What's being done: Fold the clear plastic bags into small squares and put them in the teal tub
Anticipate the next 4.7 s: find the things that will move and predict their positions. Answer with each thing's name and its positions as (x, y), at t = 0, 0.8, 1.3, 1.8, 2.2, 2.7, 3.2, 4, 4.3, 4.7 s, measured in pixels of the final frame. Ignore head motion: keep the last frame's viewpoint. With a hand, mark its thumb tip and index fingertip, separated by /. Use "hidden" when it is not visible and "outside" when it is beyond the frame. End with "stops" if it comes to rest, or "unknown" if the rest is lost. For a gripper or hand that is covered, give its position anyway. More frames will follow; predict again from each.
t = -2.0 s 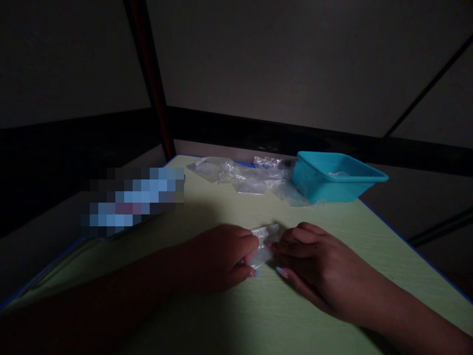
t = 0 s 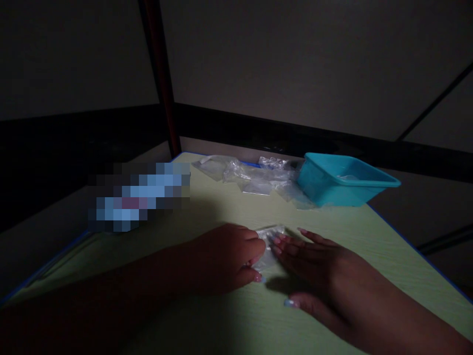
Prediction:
small clear plastic bag: (268, 250) (257, 257) (256, 259) (251, 256) (253, 251) (256, 248) (259, 246) (263, 248) (269, 244) (263, 254)
left hand: (259, 277)/(252, 267) (256, 263)/(248, 253) (260, 287)/(252, 250) (245, 233)/(228, 228) (247, 225)/(230, 238) (248, 237)/(228, 254) (247, 259)/(251, 269) (254, 250)/(259, 256) (248, 251)/(260, 240) (253, 258)/(266, 220)
right hand: (293, 297)/(272, 251) (283, 291)/(269, 238) (274, 284)/(261, 233) (271, 296)/(256, 240) unknown

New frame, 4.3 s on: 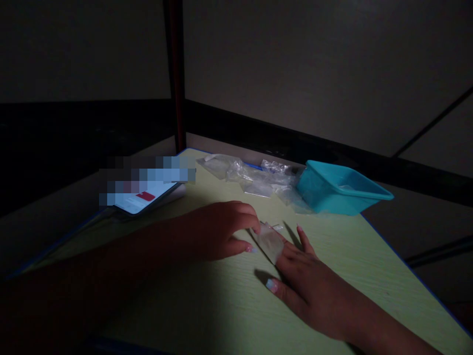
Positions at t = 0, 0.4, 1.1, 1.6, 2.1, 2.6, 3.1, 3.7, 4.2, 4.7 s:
small clear plastic bag: (270, 243) (264, 251) (265, 253) (273, 257) (275, 252) (274, 255) (271, 256) (271, 260) (263, 251) (275, 262)
left hand: (250, 247)/(262, 238) (254, 254)/(269, 220) (257, 258)/(249, 249) (265, 264)/(253, 259) (261, 254)/(272, 224) (263, 253)/(272, 226) (265, 250)/(266, 245) (270, 270)/(266, 251) (268, 272)/(270, 244) (274, 279)/(287, 251)
right hand: (271, 287)/(256, 244) (273, 299)/(256, 246) (283, 315)/(267, 235) (281, 286)/(281, 278) (287, 262)/(296, 287) (293, 250)/(294, 260) (288, 253)/(289, 260) (286, 259)/(283, 254) unknown

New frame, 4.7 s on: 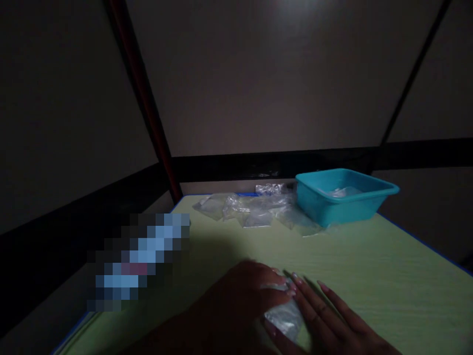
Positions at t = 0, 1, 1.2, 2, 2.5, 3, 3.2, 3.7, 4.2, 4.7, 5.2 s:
small clear plastic bag: (285, 316) (286, 297) (293, 302) (281, 291) (281, 295) (278, 295) (280, 295) (282, 300) (282, 297) (282, 297) (276, 292)
left hand: (286, 346)/(294, 298) (263, 302)/(273, 261) (271, 331)/(284, 302) outside/(291, 315) outside/(290, 313) outside/(296, 310) outside/(299, 310) outside/(301, 324) outside/(303, 330) outside/(304, 331) outside/(283, 311)
right hand: (305, 349)/(283, 315) outside/(272, 296) (305, 353)/(284, 269) (307, 350)/(271, 299) (301, 329)/(272, 287) unknown

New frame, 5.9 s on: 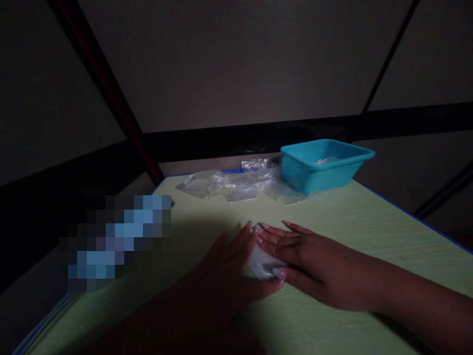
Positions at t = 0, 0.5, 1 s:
left hand: outside/(284, 281) (255, 265)/(248, 257) (258, 279)/(247, 254)
right hand: (282, 277)/(257, 241) (279, 295)/(256, 233) (270, 267)/(250, 233)

